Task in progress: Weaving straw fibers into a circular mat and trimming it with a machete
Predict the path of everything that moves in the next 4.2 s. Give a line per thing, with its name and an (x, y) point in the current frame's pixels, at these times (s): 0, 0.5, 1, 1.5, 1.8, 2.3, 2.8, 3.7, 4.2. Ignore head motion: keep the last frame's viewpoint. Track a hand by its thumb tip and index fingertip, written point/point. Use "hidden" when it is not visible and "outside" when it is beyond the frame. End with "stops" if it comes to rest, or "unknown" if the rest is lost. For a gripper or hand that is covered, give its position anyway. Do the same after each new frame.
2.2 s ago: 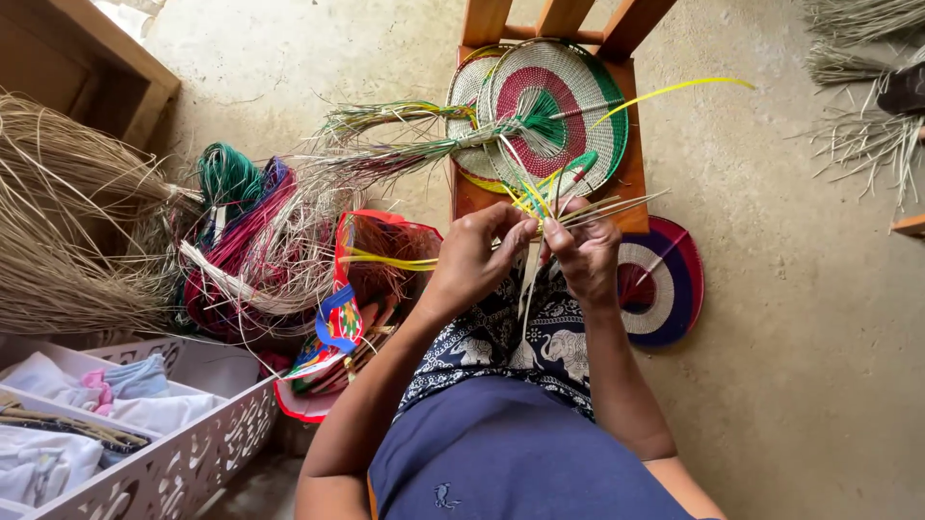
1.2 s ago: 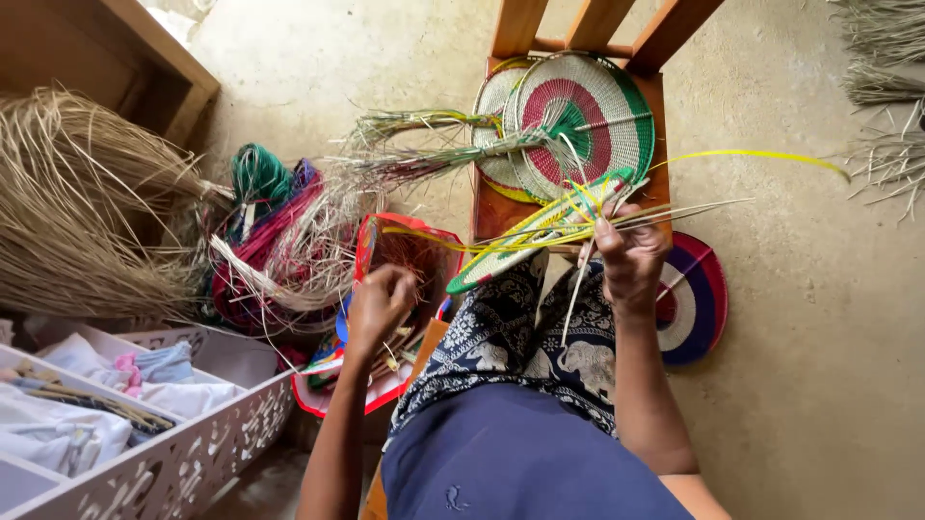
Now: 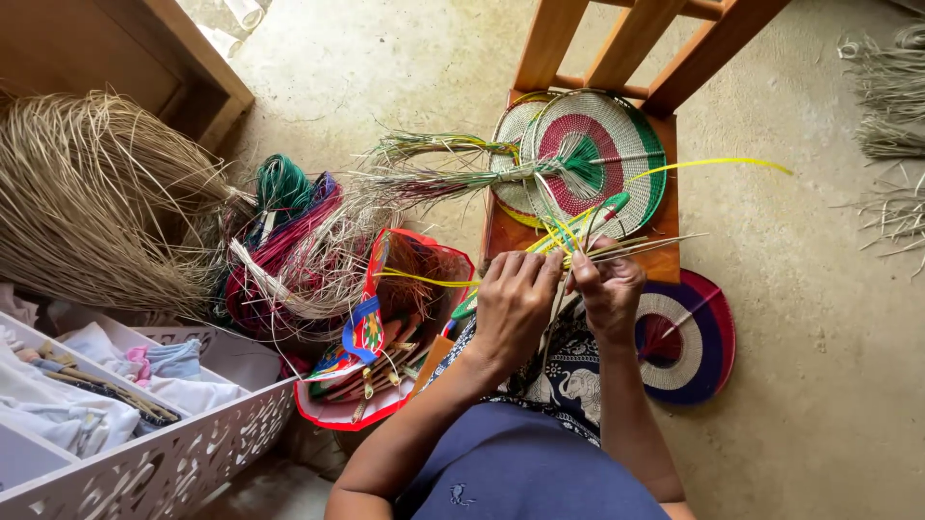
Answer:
left hand: (555, 264)/(559, 252) (560, 266)/(567, 252) (552, 269)/(557, 263) (433, 294)/(428, 287) (462, 263)/(428, 228) (552, 278)/(549, 264) (564, 275)/(563, 275) (542, 260)/(545, 288) (550, 275)/(555, 281)
right hand: (577, 253)/(576, 253) (580, 250)/(580, 248) (594, 246)/(593, 245) (610, 240)/(608, 240) (569, 257)/(570, 256) stops

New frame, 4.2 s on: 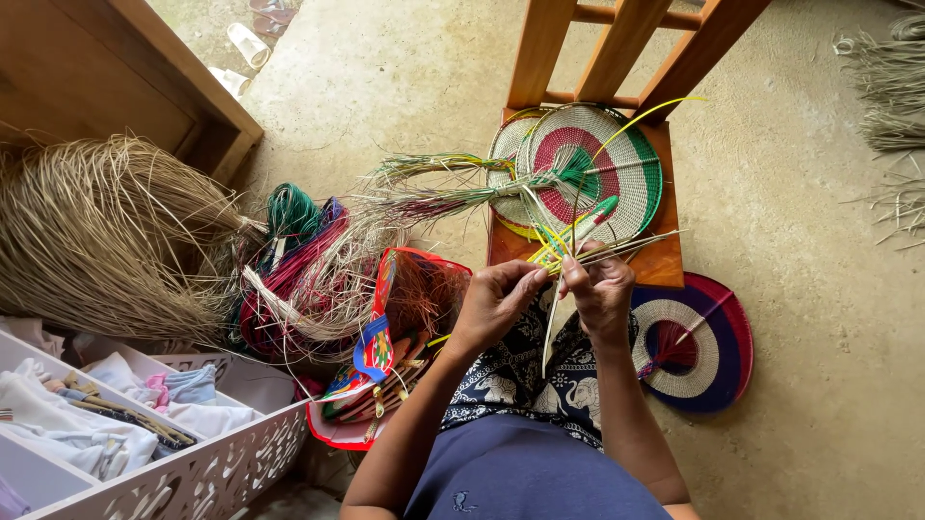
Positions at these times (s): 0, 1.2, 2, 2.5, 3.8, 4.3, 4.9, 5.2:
left hand: (543, 277)/(549, 283) (547, 277)/(533, 254) (550, 270)/(550, 263) (530, 274)/(530, 278) (544, 273)/(550, 273) (480, 310)/(485, 311) (517, 280)/(504, 248) (541, 291)/(530, 292)

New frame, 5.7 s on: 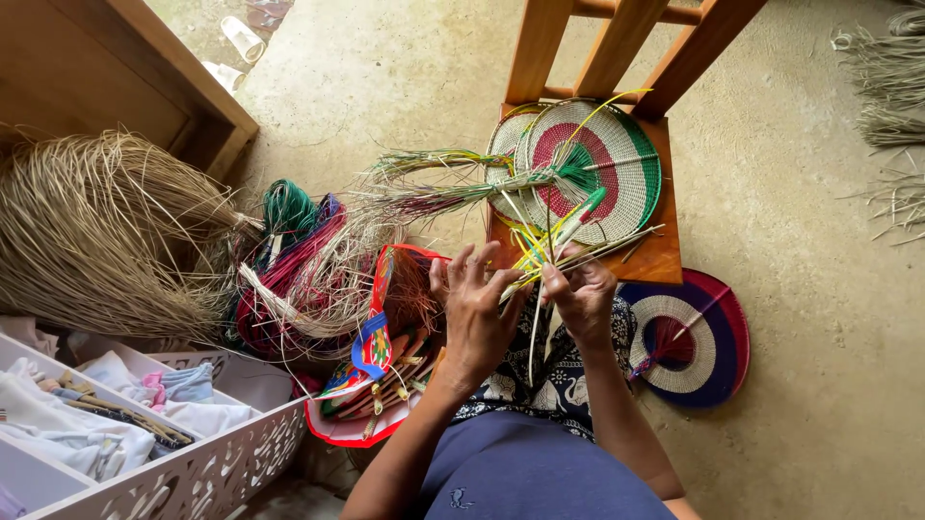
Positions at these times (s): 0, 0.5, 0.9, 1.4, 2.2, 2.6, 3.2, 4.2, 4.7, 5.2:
left hand: (529, 285)/(521, 281) (527, 298)/(515, 302) (513, 303)/(500, 305) (542, 292)/(538, 280) (531, 308)/(532, 289) (541, 291)/(541, 285) (537, 287)/(540, 290) (553, 331)/(532, 269) (545, 283)/(541, 282) (546, 279)/(547, 289)
right hand: (545, 267)/(550, 265) (554, 261)/(560, 262) (553, 260)/(557, 262) (552, 265)/(556, 267) (557, 263)/(561, 263) (553, 263)/(556, 263) (559, 264)/(565, 265) (563, 264)/(566, 262) (557, 267)/(560, 266) (556, 268)/(562, 268)

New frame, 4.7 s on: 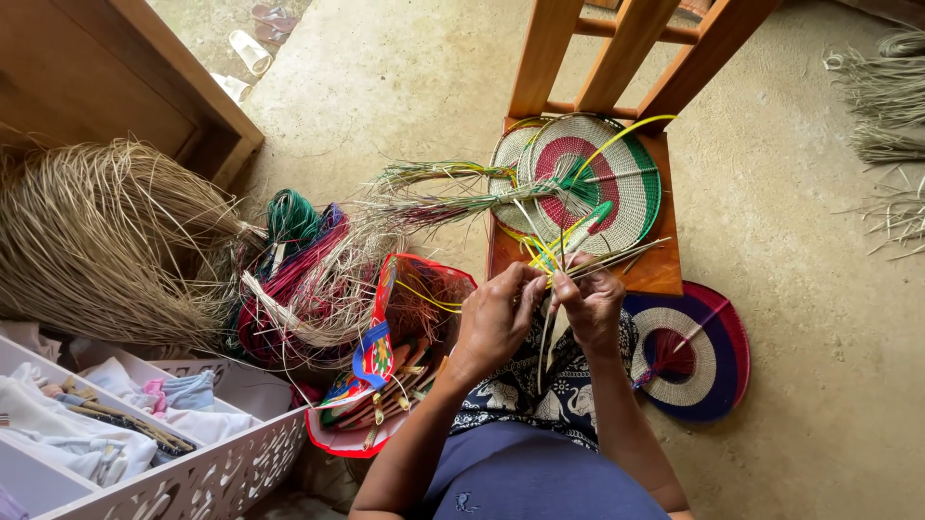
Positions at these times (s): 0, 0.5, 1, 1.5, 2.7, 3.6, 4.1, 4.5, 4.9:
left hand: (542, 285)/(538, 284) (544, 282)/(545, 291) (542, 288)/(546, 291) (544, 283)/(543, 287) (528, 302)/(528, 303) (438, 272)/(424, 250) (553, 298)/(553, 257) (535, 304)/(553, 266) (548, 289)/(542, 269)

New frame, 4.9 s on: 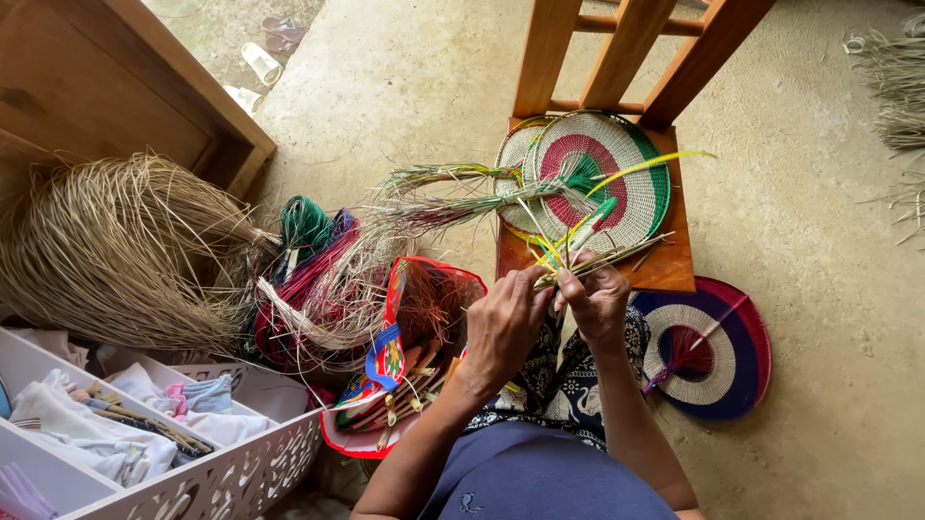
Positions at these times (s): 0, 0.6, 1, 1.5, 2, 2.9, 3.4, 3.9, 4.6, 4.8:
left hand: (550, 288)/(543, 269) (543, 286)/(546, 273) (542, 284)/(547, 275) (516, 301)/(520, 294) (550, 292)/(545, 266) (531, 299)/(532, 296) (456, 352)/(459, 345) (461, 278)/(462, 264) (540, 282)/(547, 289) (541, 287)/(548, 288)
right hand: (560, 269)/(563, 270) (559, 268)/(563, 269) (560, 264)/(563, 265) (558, 264)/(563, 267) (559, 265)/(561, 262) (564, 270)/(568, 272) (576, 255)/(580, 254) (561, 266)/(564, 266) stops

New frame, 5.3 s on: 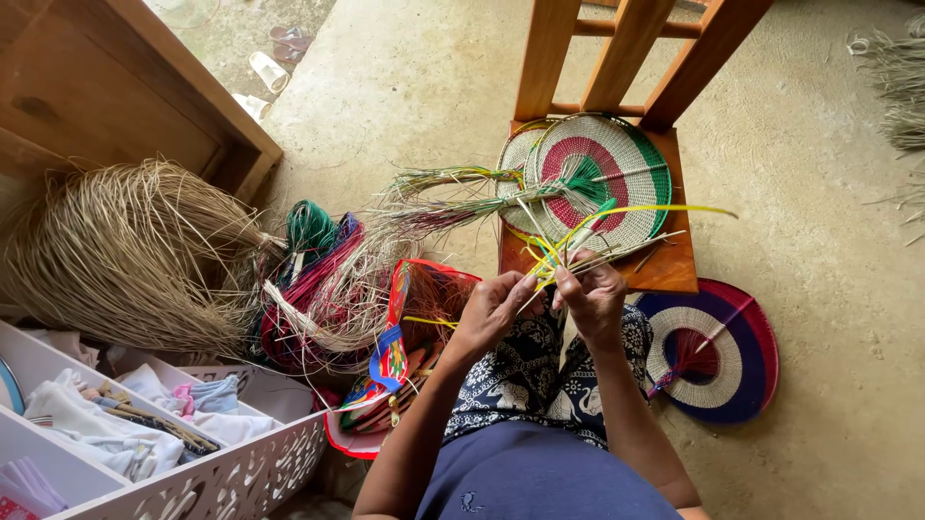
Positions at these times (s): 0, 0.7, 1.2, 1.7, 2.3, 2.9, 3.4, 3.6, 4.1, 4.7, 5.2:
left hand: (535, 281)/(540, 301) (542, 298)/(543, 308) (544, 318)/(536, 299) (551, 282)/(558, 288) (545, 276)/(551, 292) (552, 283)/(558, 284) (550, 283)/(547, 269) (549, 285)/(552, 273) (532, 294)/(539, 293) (494, 317)/(501, 323) (428, 303)/(421, 293)

